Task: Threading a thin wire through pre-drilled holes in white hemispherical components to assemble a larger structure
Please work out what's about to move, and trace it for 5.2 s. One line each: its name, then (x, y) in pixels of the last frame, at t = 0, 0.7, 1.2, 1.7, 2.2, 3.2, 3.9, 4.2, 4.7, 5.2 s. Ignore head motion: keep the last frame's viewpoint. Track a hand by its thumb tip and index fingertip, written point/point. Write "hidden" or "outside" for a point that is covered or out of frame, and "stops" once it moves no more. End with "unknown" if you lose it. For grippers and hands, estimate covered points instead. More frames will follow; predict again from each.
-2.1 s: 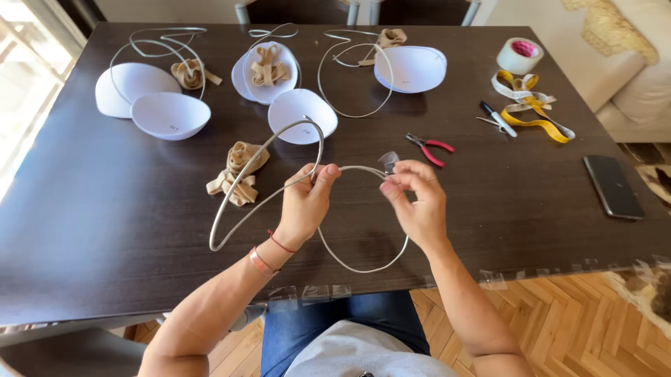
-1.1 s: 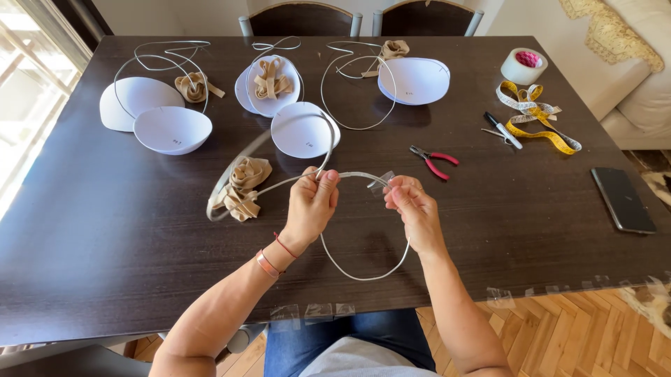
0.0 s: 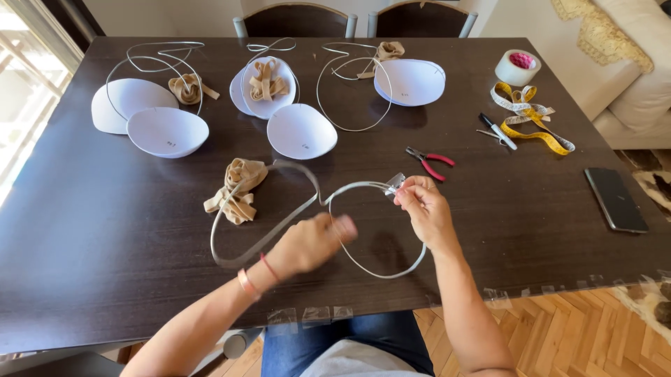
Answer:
double-loop silver wire frame: (323, 205) (325, 210) (323, 204) (316, 205) (312, 210) (307, 212) (309, 214) (309, 215) (306, 214) (305, 212)
piece of clear tape: (394, 184) (392, 186) (399, 176) (384, 177) (378, 178) (377, 187) (374, 183) (375, 193) (365, 197) (364, 191)
left hand: (351, 223)/(333, 232) (369, 186)/(363, 188) (367, 181)/(364, 186) (353, 183)/(353, 188) (357, 181)/(350, 190) (355, 190)/(358, 191) (356, 189)/(362, 192) (359, 190)/(364, 195) (354, 191)/(358, 192) (351, 186)/(355, 188)
right hand: (399, 192)/(397, 203) (400, 190)/(397, 198) (395, 183)/(400, 185) (383, 179)/(383, 180) (374, 184)/(378, 182) (378, 190)/(384, 166) (368, 192)/(379, 174) (369, 191)/(372, 187) (384, 174)/(367, 205) (363, 194)/(364, 192)

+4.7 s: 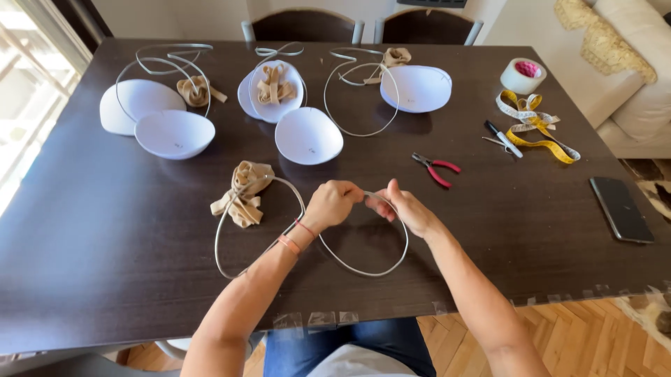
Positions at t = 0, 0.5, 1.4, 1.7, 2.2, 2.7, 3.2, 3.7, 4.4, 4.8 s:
right hand: (391, 178)/(372, 208) (369, 198)/(371, 196) (375, 196)/(364, 193) (383, 186)/(380, 192) (381, 195)/(384, 206) (385, 193)/(388, 210) (381, 199)/(384, 197) (385, 187)/(385, 189) (383, 195)/(380, 204) (374, 212)/(383, 193)

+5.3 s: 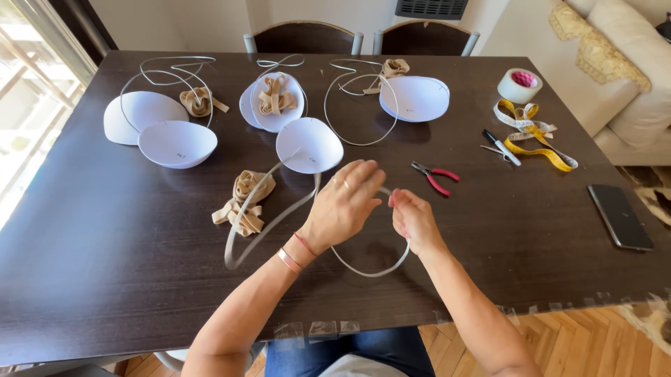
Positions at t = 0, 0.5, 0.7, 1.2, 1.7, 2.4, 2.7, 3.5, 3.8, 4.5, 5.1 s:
double-loop silver wire frame: (318, 204) (336, 158) (331, 156) (316, 170) (347, 199) (388, 182) (375, 176) (378, 184) (374, 188) (369, 183) (356, 181)
left hand: (381, 194)/(384, 173) (334, 161)/(345, 162) (330, 158)/(340, 161) (337, 155)/(341, 174) (362, 203)/(356, 207) (387, 202)/(388, 198) (374, 187)/(373, 190) (353, 188)/(359, 188) (367, 196)/(357, 193) (369, 193)/(368, 197) (359, 186)/(356, 196)
right hand: (398, 190)/(390, 205) (406, 186)/(389, 211) (396, 193)/(392, 194) (394, 202)/(387, 216) (396, 160)/(388, 163) (440, 156)/(437, 153) (441, 161)/(444, 150) (391, 172)/(378, 171) (384, 175)/(373, 178) (372, 174)/(366, 174) (394, 212)/(396, 196)

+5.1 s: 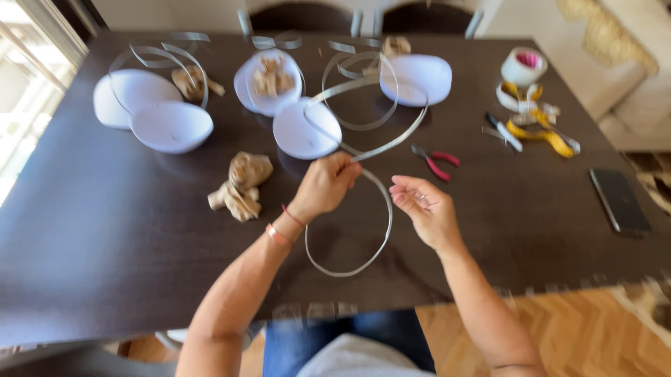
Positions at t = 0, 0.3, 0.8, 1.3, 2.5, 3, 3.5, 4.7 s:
double-loop silver wire frame: (354, 163) (380, 180) (404, 213) (404, 214) (359, 202) (360, 201) (362, 199) (358, 193)
piece of clear tape: (503, 295) (503, 295) (503, 295) (505, 292) (380, 204) (382, 204) (376, 211) (372, 201)
left hand: (358, 169)/(354, 179) (383, 185)/(382, 193) (401, 217)/(402, 225) (402, 219)/(403, 226) (357, 206)/(359, 217) (357, 208)/(362, 213) (360, 208)/(363, 206) (356, 201)/(353, 190)
right hand: (393, 195)/(395, 179) (431, 252)/(428, 239) (451, 321)/(449, 313) (514, 289)/(515, 295) (377, 206)/(392, 180) (375, 209)/(400, 183) (379, 212)/(396, 203) (368, 205)/(379, 202)

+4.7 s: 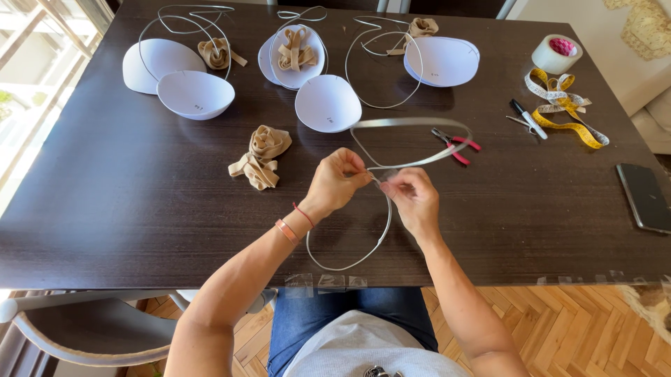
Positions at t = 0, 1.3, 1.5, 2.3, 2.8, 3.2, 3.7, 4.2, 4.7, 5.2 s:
double-loop silver wire frame: (371, 172) (374, 155) (377, 159) (387, 162) (383, 162) stops
piece of clear tape: (385, 179) (387, 191) (414, 162) (392, 173) (389, 173) (404, 168) (390, 173) stops
left hand: (368, 180)/(365, 169) (375, 162)/(372, 163) (379, 163)/(376, 163) (387, 166)/(390, 168) (383, 167)/(379, 171) (378, 166)/(376, 170) stops
right hand: (380, 185)/(391, 182) (377, 197)/(377, 206) (399, 170)/(405, 162) (396, 174)/(394, 177) (392, 174)/(386, 180) (412, 165)/(415, 156) (390, 172)/(412, 158) (390, 170)/(414, 157) (387, 170)/(413, 155) (382, 169)/(399, 165)

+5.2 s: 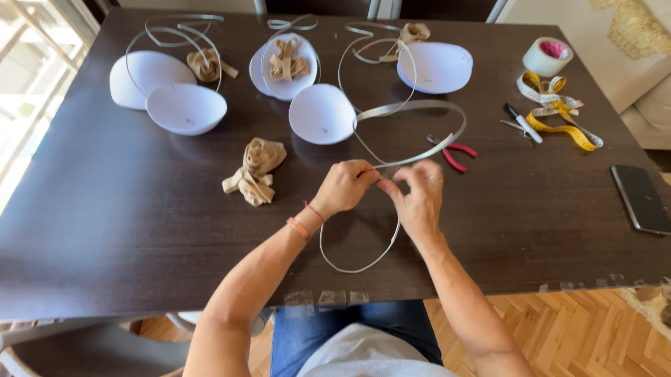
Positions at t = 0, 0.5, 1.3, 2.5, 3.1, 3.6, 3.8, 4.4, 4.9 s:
double-loop silver wire frame: (377, 170) (382, 175) (379, 174) (380, 175) (340, 159) (327, 160) (330, 160) (342, 163) (342, 162)
piece of clear tape: (386, 180) (381, 196) (385, 189) (389, 188) hidden hidden hidden hidden hidden
left hand: (376, 175)/(376, 180) (379, 179)/(379, 182) (378, 179)/(377, 182) (378, 184)/(373, 188) (345, 173)/(336, 169) (334, 172)/(323, 172) (337, 172)/(332, 172) (340, 167)/(339, 174) (340, 168)/(339, 175)
right hand: (380, 181)/(397, 176) (382, 189)/(384, 189) (385, 190)/(388, 187) (390, 176)/(390, 184) (349, 156)/(349, 164) (336, 157)/(338, 164) (337, 158)/(338, 164) (346, 167)/(346, 175) (349, 168)/(351, 166)

